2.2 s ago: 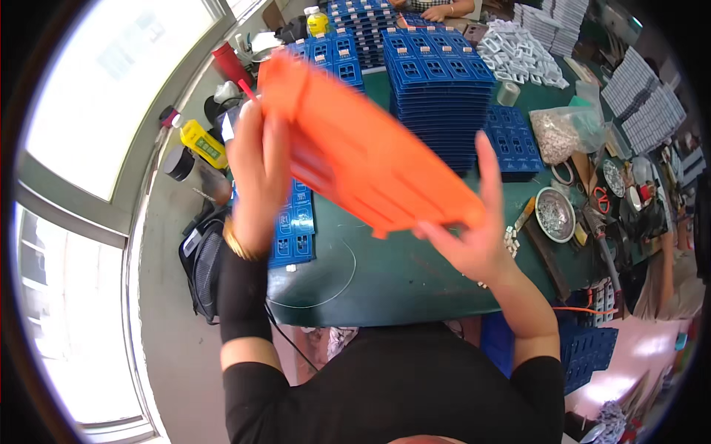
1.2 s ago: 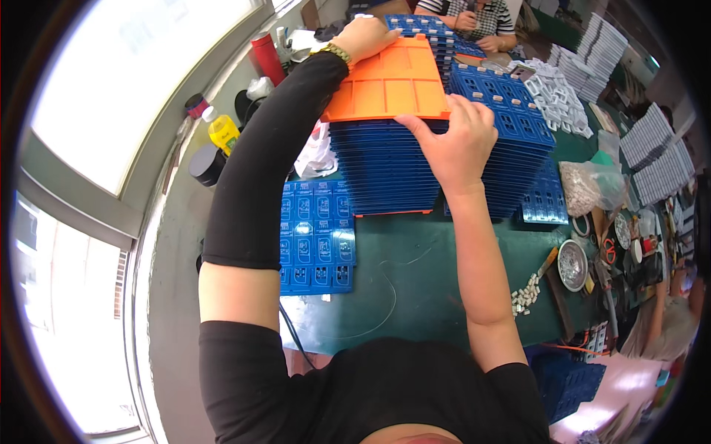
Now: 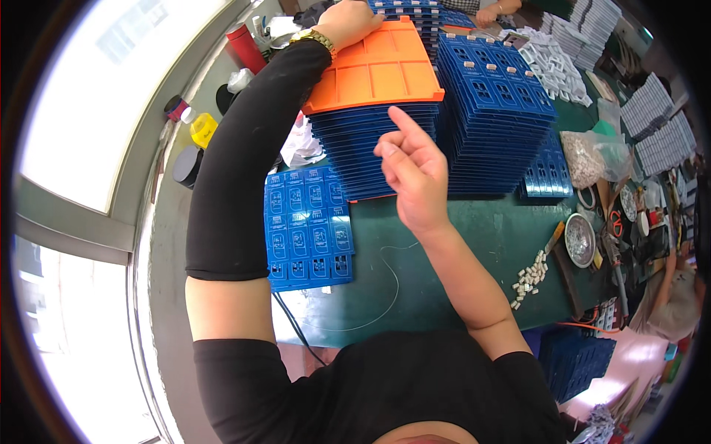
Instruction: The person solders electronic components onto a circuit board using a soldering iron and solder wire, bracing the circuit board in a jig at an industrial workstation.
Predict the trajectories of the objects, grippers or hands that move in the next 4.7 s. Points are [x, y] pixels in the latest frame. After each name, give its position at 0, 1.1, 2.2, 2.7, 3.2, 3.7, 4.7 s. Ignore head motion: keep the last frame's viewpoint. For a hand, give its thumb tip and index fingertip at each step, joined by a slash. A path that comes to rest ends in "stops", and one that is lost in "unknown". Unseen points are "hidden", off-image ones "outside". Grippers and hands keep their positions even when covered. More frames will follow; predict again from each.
orange plastic jig tray: [375, 69] [366, 58] [419, 244] [486, 293] [458, 240] [459, 269] [460, 268]
blue circuit board panel: hidden hidden [425, 304] [438, 292] [449, 280] [460, 269] [460, 268]
left hand: [378, 18]/[360, 17] [353, 9]/[338, 17] [365, 155]/[355, 149] [460, 238]/[461, 250] [402, 252]/[408, 239] [410, 285]/[419, 280] [404, 294]/[425, 281]
right hand: [385, 147]/[391, 110] [352, 118]/[377, 88] [447, 314]/[458, 272] [536, 315]/[532, 290] [503, 257]/[502, 228] [496, 257]/[488, 245] [506, 269]/[486, 265]

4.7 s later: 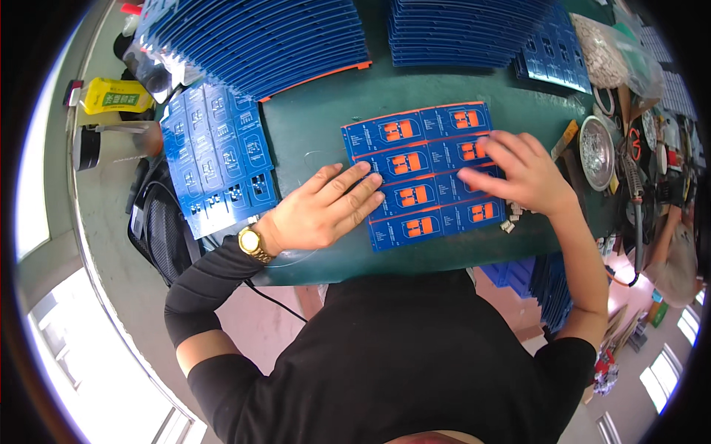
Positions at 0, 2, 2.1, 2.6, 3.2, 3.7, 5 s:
gray and orange soldering iron: [635, 211] [505, 202] [502, 198] [470, 204] [431, 205] [431, 205] [432, 226]
thin silver solder wire: [298, 259] [298, 259] [298, 259] [303, 228] [313, 221] [313, 224] [312, 230]
left hand: [350, 212]/[376, 193] [280, 180]/[281, 173] [295, 180]/[297, 160] [322, 160]/[320, 153] [330, 160]/[331, 156] [332, 154]/[337, 149] [328, 171]/[322, 131]
right hand: [497, 177]/[467, 171] [497, 195]/[498, 164] [498, 197]/[498, 166] [447, 195]/[446, 168] [402, 185]/[394, 163] [401, 185]/[394, 162] [409, 212]/[402, 186]

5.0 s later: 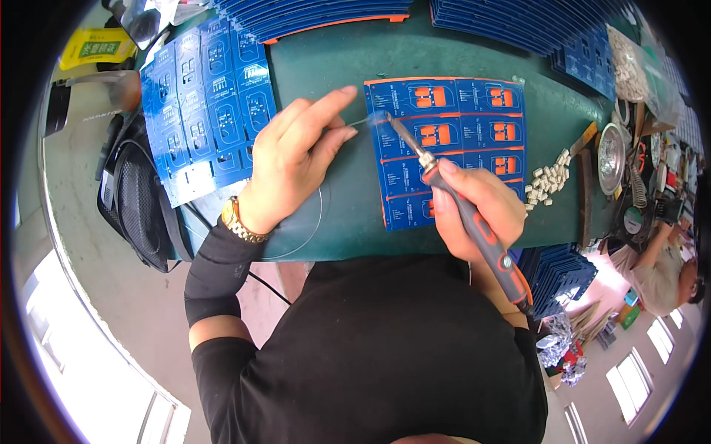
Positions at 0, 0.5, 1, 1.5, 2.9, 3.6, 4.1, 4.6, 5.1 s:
gray and orange soldering iron: [464, 209] [462, 222] [456, 227] [454, 233] [467, 240] [459, 254] [455, 254] [452, 259] [459, 280]
thin silver solder wire: [321, 200] [332, 205] [337, 209] [338, 212] [354, 220] [339, 198] [343, 199] [346, 197] [351, 218]
left hand: [341, 131]/[348, 80] [356, 151]/[320, 63] [366, 156]/[355, 74] [371, 158]/[361, 76] [349, 231]/[344, 229] [330, 207]/[319, 211] [336, 206]/[325, 210] [340, 205]/[330, 208] [341, 222]/[331, 228]
right hand: [438, 190]/[441, 160] [437, 206]/[441, 180] [431, 210]/[435, 184] [429, 219]/[432, 189] [440, 235]/[455, 225] [441, 236]/[442, 220] [440, 241]/[442, 224] [437, 247]/[439, 230] [448, 268]/[445, 257]

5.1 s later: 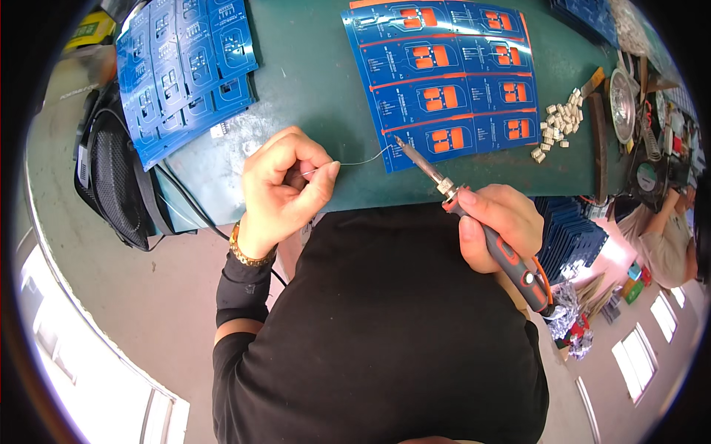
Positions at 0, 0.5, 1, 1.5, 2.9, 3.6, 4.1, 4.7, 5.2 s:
gray and orange soldering iron: [480, 222] [472, 226] [480, 230] [487, 234] [543, 99] [541, 114] [536, 102] [537, 117] [549, 145]
thin silver solder wire: [343, 163] [349, 165] [355, 166] [348, 152] [382, 22] [388, 31] [395, 24] [392, 33] [407, 50]
left hand: [331, 164]/[319, 171] [338, 169]/[328, 174] [343, 168]/[334, 175] [338, 158]/[327, 161] [407, 24]/[404, 19] [413, 32]/[408, 29] [417, 23]/[407, 19] [415, 31]/[408, 26] [426, 54]/[422, 48]

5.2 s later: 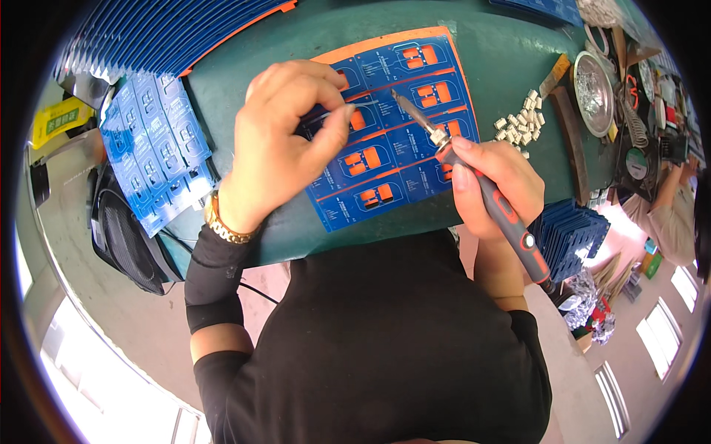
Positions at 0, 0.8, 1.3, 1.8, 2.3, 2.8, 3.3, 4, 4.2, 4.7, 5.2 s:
gray and orange soldering iron: [475, 181] [469, 193] [471, 203] [474, 205] [467, 189] [470, 180] [464, 179] [475, 219] [474, 214] [476, 215] [474, 227]
thin silver solder wire: [320, 117] [352, 121] [376, 118] [378, 113] [370, 92] [345, 75] [409, 182] [351, 163] [356, 162] [359, 163] [373, 160]
left hand: [341, 113]/[332, 111] [355, 117]/[353, 118] [362, 126]/[361, 116] [361, 123]/[364, 113] [347, 99]/[355, 88] [332, 83]/[326, 76] [401, 192]/[395, 184] [343, 167]/[344, 166] [346, 167]/[350, 167] [346, 166]/[349, 169] [352, 163]/[356, 163]
right hand: [456, 163]/[457, 138] [445, 170]/[444, 150] [448, 179]/[447, 159] [447, 181]/[447, 161] [445, 167]/[444, 140] [445, 165]/[455, 139] [419, 184]/[440, 170] [458, 200]/[457, 186] [457, 197]/[455, 182] [460, 205]/[457, 181] [454, 208]/[454, 189]

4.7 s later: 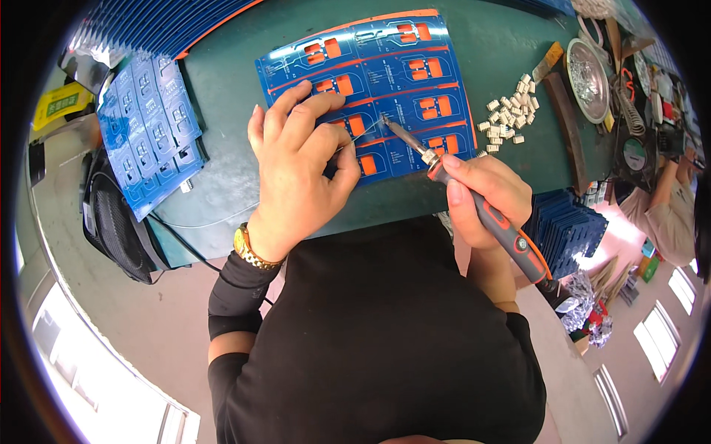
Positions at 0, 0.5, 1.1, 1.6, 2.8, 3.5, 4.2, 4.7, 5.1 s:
gray and orange soldering iron: [470, 193] [468, 205] [470, 205] [483, 227] [469, 237] [469, 242] [614, 208] [635, 181] [637, 168]
thin silver solder wire: [349, 142] [363, 139] [365, 138] [238, 210] [241, 202] [236, 204] hidden hidden hidden
left hand: [336, 146]/[338, 148] [342, 143]/[345, 142] [345, 143]/[347, 142] [354, 177]/[357, 170] [370, 165]/[372, 160] [366, 167]/[366, 155] [218, 86]/[220, 68] [250, 117]/[230, 88] [279, 122]/[251, 87]
right hand: [452, 183]/[448, 157] [447, 187]/[445, 163] [448, 183]/[446, 161] [467, 215]/[469, 192] [452, 224]/[451, 203] [451, 231]/[452, 208] [622, 174]/[629, 161] [641, 160]/[638, 154] [636, 150]/[634, 137]

